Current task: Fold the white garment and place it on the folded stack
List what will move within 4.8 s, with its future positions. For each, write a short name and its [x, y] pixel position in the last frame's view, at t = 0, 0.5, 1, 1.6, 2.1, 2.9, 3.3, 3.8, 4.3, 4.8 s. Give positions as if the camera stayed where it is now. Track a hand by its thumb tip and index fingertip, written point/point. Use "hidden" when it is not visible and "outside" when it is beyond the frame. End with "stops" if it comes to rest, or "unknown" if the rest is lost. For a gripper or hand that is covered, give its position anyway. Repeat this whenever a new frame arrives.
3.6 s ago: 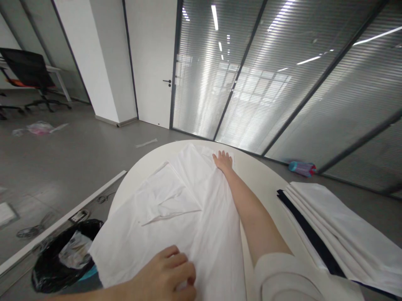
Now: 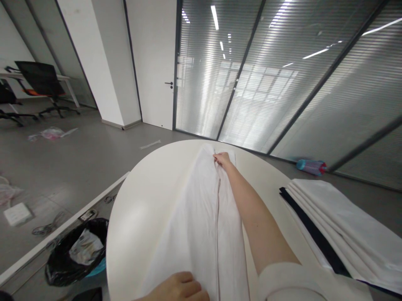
white garment: [204, 226] [204, 225] [206, 214] [203, 222] stops
right hand: [213, 157]/[214, 158] [214, 157]/[214, 158] [215, 153]/[215, 154] [199, 153]/[207, 149] [200, 152]/[208, 148] [213, 147]/[214, 146] [222, 170]/[222, 164] [227, 189]/[226, 181] stops

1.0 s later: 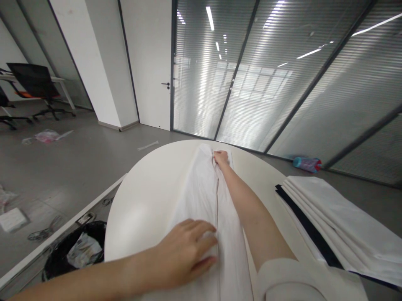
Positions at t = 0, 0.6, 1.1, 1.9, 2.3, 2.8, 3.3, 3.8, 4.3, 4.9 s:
white garment: [204, 213] [202, 222] stops
left hand: [215, 256]/[216, 242] [226, 236]/[228, 205] outside/[231, 242] [200, 231]/[204, 205] [219, 197]/[223, 183] [220, 200]/[226, 187] [216, 197]/[222, 184] [216, 197]/[222, 185] [216, 197]/[222, 185] [215, 202]/[222, 191]
right hand: [212, 153]/[212, 154] [196, 153]/[204, 149] [197, 152]/[205, 148] [210, 147]/[212, 146] [219, 169]/[219, 163] [224, 188]/[223, 180] stops

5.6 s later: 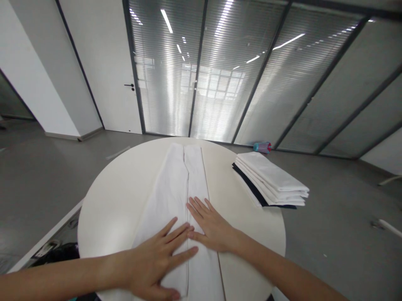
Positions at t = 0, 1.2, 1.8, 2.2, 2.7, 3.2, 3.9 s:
left hand: [175, 300]/[199, 250] [182, 158]/[182, 152] [186, 152]/[185, 147] [185, 174]/[189, 164] [187, 226]/[196, 201] [195, 283]/[211, 244] [145, 277]/[167, 257]
right hand: [188, 235]/[186, 206] [188, 157]/[192, 153] [186, 152]/[190, 147] [189, 167]/[189, 161] [197, 210]/[191, 196] [177, 181]/[180, 170] [199, 220]/[194, 219]

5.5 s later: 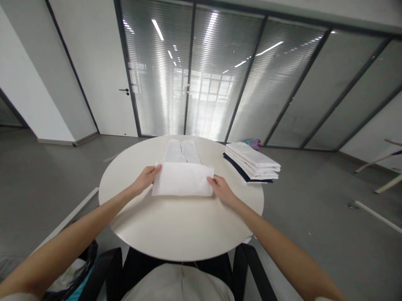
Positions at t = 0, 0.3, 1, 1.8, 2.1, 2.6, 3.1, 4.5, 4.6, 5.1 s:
white garment: [183, 171] [182, 178] [182, 200] [182, 172] [181, 174] stops
right hand: [207, 178]/[204, 184] [213, 200]/[207, 200] [212, 209]/[198, 202] [202, 177]/[206, 186] [205, 187]/[210, 197] [205, 183]/[206, 188] [205, 180]/[205, 172] [207, 180]/[208, 174] [208, 188]/[210, 182] [207, 192]/[210, 186]

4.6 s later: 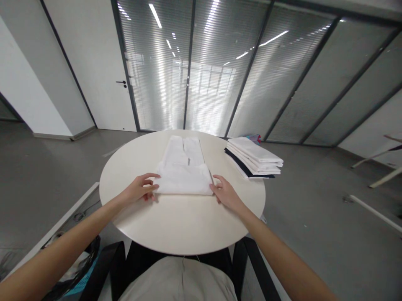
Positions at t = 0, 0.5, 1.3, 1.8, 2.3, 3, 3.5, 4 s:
left hand: [161, 186]/[160, 178] [159, 185]/[158, 177] [165, 193]/[168, 183] [162, 178]/[164, 172] [169, 168]/[167, 159] [189, 176]/[189, 170] [187, 185]/[189, 172] [179, 183]/[180, 170]
right hand: [211, 183]/[212, 176] [210, 187]/[212, 181] [206, 191]/[203, 184] [208, 187]/[207, 184] [210, 173]/[210, 166] [208, 168]/[208, 163] [185, 186]/[190, 175] [190, 183]/[196, 171]

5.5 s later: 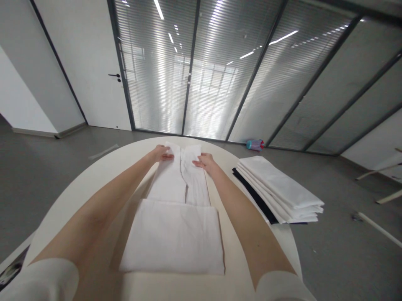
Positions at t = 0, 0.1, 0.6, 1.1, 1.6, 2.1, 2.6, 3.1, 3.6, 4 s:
white garment: [177, 211] [177, 210] [176, 219] [176, 219] [177, 219] [177, 219] [177, 220] stops
left hand: [175, 147]/[170, 147] [175, 144]/[169, 144] [153, 186]/[155, 176] [163, 168]/[171, 175] [167, 184]/[175, 180] [165, 192]/[172, 177] [175, 168]/[174, 165] [180, 189]/[185, 175] [174, 206]/[180, 186] [169, 200]/[178, 192]
right hand: [194, 154]/[198, 151] [195, 154]/[199, 151] [204, 189]/[201, 182] [207, 177]/[208, 178] [202, 195]/[201, 182] [200, 193]/[200, 190] [192, 168]/[191, 166] [186, 182]/[191, 171] [186, 189]/[185, 176] [186, 202]/[184, 187]

